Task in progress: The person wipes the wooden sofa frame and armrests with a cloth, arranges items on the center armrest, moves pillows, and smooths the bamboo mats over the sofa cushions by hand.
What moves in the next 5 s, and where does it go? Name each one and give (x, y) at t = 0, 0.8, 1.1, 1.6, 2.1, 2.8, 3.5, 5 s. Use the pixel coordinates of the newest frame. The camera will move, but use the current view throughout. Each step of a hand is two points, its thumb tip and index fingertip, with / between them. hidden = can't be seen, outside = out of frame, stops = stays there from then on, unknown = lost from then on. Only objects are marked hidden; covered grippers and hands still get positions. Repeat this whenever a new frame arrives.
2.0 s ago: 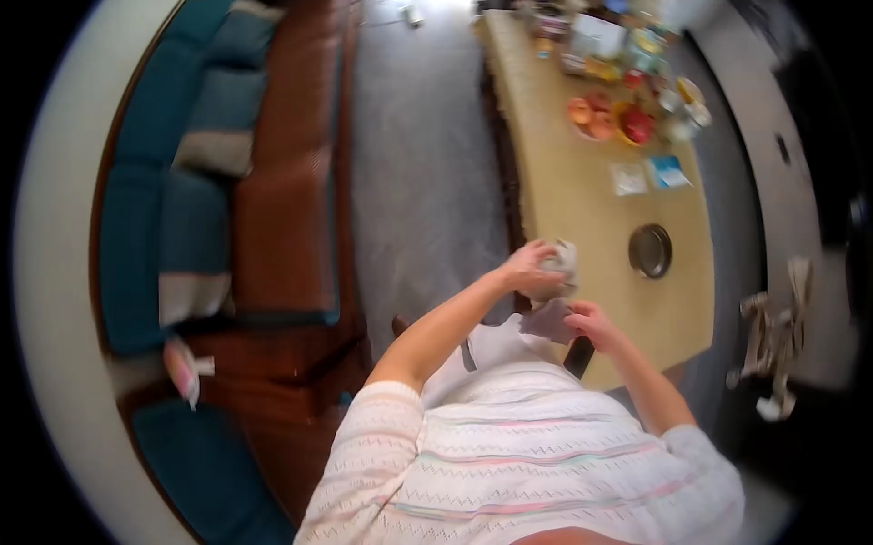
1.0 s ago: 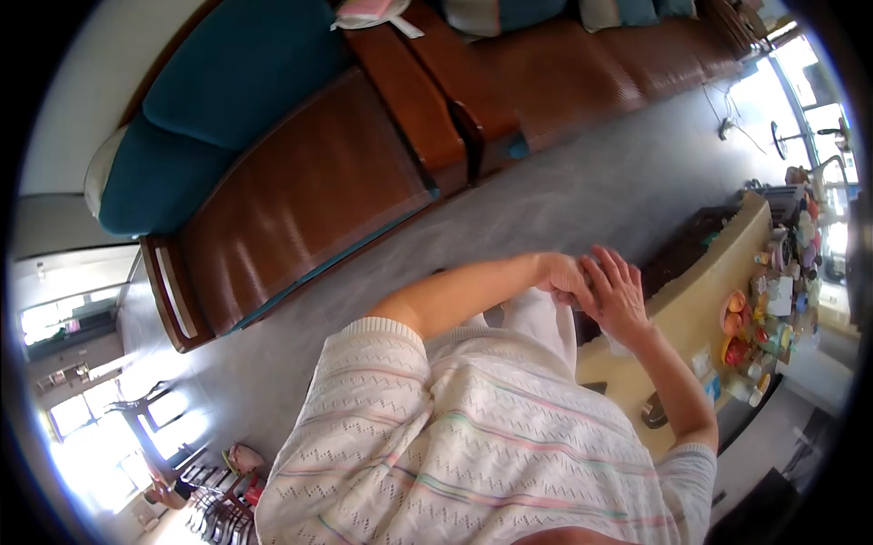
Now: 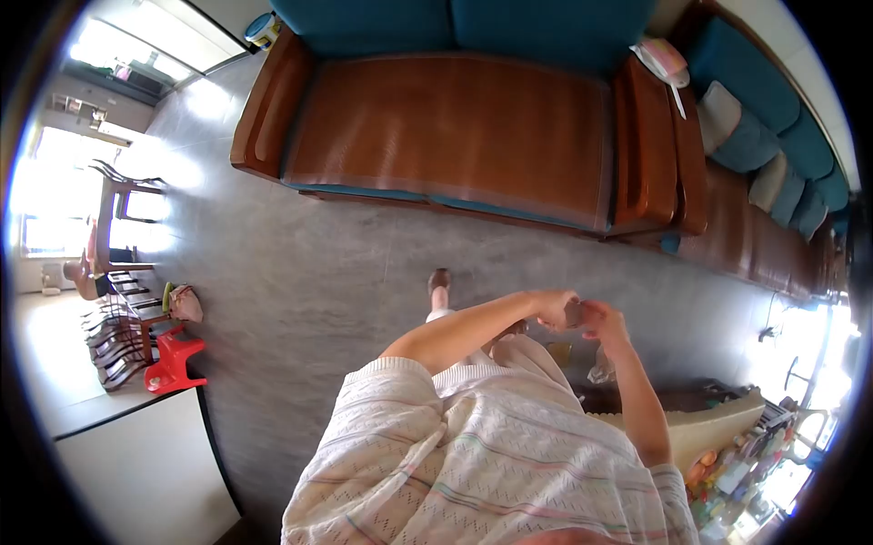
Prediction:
gray-purple cleaning cloth: (574, 313) (357, 238) (323, 231) (67, 248) (90, 261) (251, 229) (233, 177) (253, 102)
left hand: (561, 332)/(573, 304) (359, 227)/(353, 233) (326, 205)/(324, 194) (113, 158)/(94, 132) (84, 252)/(65, 225) (240, 177)/(245, 175) (195, 162)/(201, 161) (257, 109)/(254, 93)

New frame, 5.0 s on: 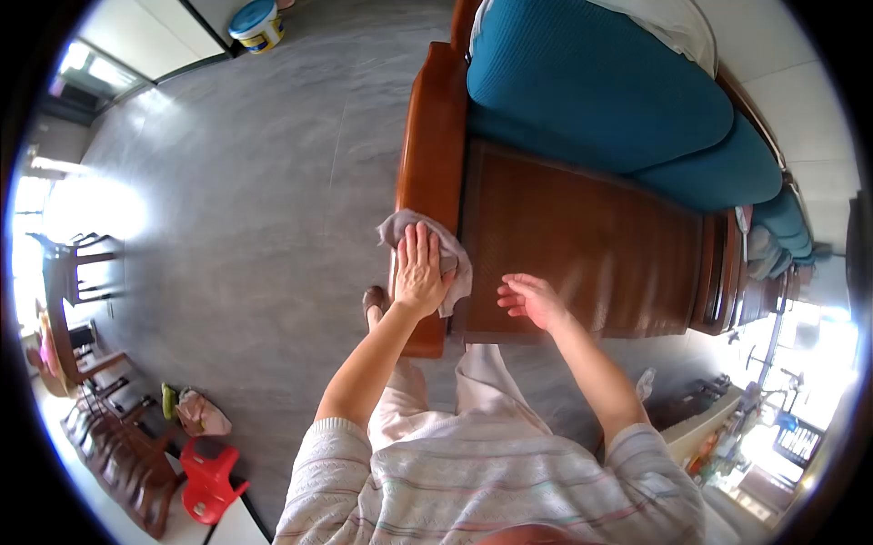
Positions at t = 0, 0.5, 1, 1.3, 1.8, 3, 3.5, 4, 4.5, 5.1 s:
gray-purple cleaning cloth: (434, 252) (443, 117) (432, 87) (435, 117) (437, 116) (423, 60) (435, 52) (439, 54) (433, 76) (420, 201)
left hand: (450, 271)/(431, 234) (447, 108)/(455, 90) (445, 106)/(450, 95) (456, 78)/(462, 69) (465, 65)/(466, 60) (438, 70)/(450, 61) (440, 64)/(444, 53) (442, 75)/(451, 59) (453, 99)/(454, 77) (417, 231)/(428, 214)
right hand: (512, 278)/(505, 279) (461, 178)/(468, 177) (453, 162)/(469, 172) (454, 164)/(470, 174) (452, 162)/(469, 172) (453, 163)/(469, 177) (454, 164)/(469, 179) (451, 164)/(469, 175) (452, 159)/(462, 177) (471, 167)/(464, 174)

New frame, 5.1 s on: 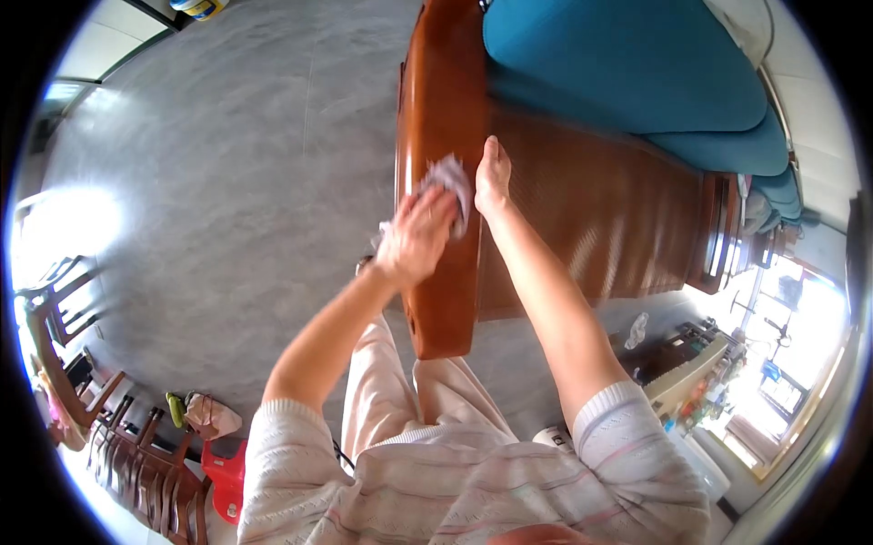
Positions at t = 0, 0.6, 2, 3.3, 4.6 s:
gray-purple cleaning cloth: (439, 193) (449, 265) (445, 63) (402, 159) (398, 291)
left hand: (440, 232)/(451, 209) (488, 279)/(495, 254) outside (429, 129)/(433, 113) (412, 328)/(429, 322)
right hand: (492, 141)/(479, 146) (540, 308)/(524, 312) (486, 202)/(482, 209) (485, 198)/(470, 214) (485, 192)/(470, 207)

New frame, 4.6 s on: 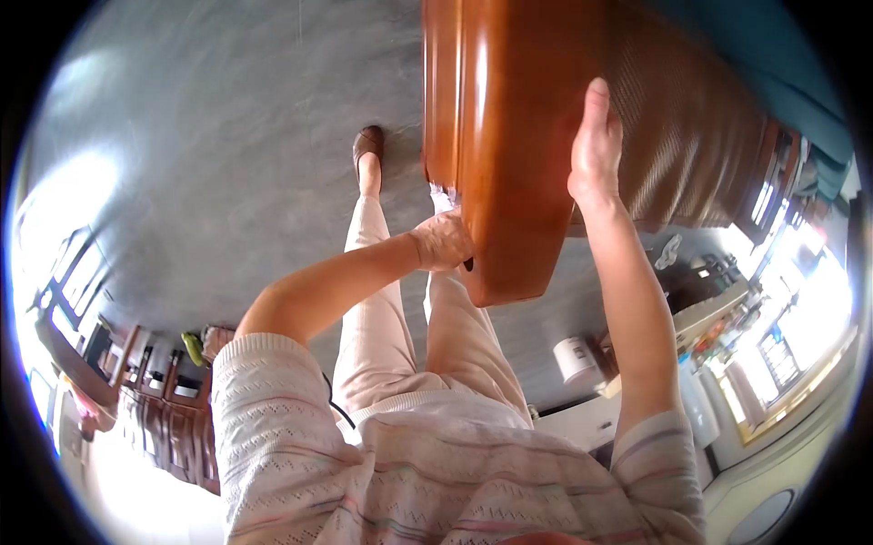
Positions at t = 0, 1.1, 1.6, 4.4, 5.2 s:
gray-purple cleaning cloth: (443, 202) (456, 147) (412, 199) hidden (449, 182)
left hand: (463, 251)/(485, 243) (482, 191)/(498, 174) (452, 250)/(469, 241) unknown
right hand: (603, 82)/(568, 98) (604, 73)/(578, 75) (603, 69)/(574, 77) unknown

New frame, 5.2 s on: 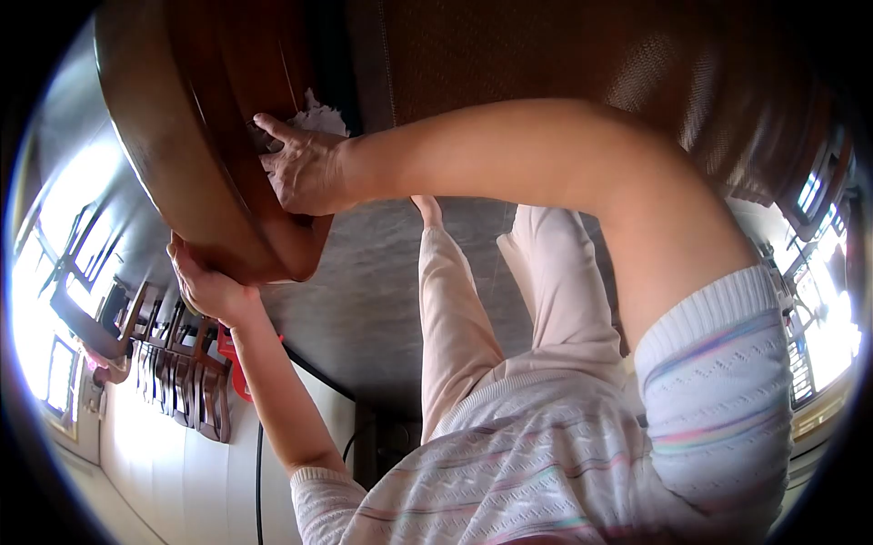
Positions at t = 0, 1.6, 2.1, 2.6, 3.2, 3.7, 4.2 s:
gray-purple cleaning cloth: (314, 129) hidden outside (317, 159) (139, 186) (153, 152) (153, 152)
left hand: (177, 250)/(184, 222) (177, 255)/(189, 228) (175, 255)/(185, 222) (188, 236)/(195, 206) (191, 215)/(200, 195) (187, 227)/(196, 206) (281, 71)/(275, 23)

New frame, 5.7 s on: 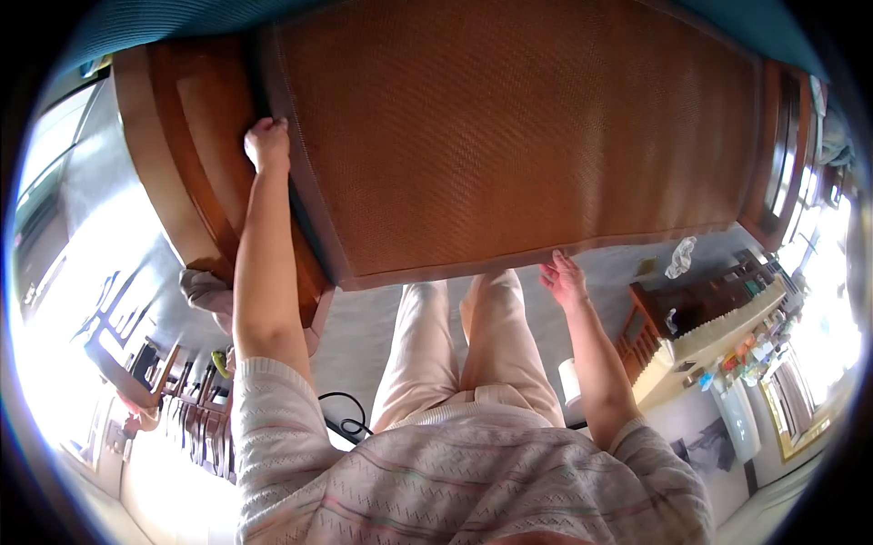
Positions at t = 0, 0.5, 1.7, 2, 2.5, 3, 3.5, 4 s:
brown bamboo seat mat: (518, 136) (537, 129) (667, 122) (662, 114) (664, 104) (669, 106) (603, 98) (569, 106)
left hand: (283, 116)/(272, 120) (495, 188)/(500, 157) (621, 110)/(611, 85) (635, 51)/(627, 25) (625, 16)/outside (614, 4)/outside (556, 20)/outside (492, 14)/outside
right hand: (555, 249)/(553, 251) (593, 258)/(587, 267) (755, 103)/(759, 104) (756, 81)/(758, 91) (759, 70)/(754, 79) (731, 80)/(740, 68) (655, 35)/(664, 14) (660, 32)/(668, 13)

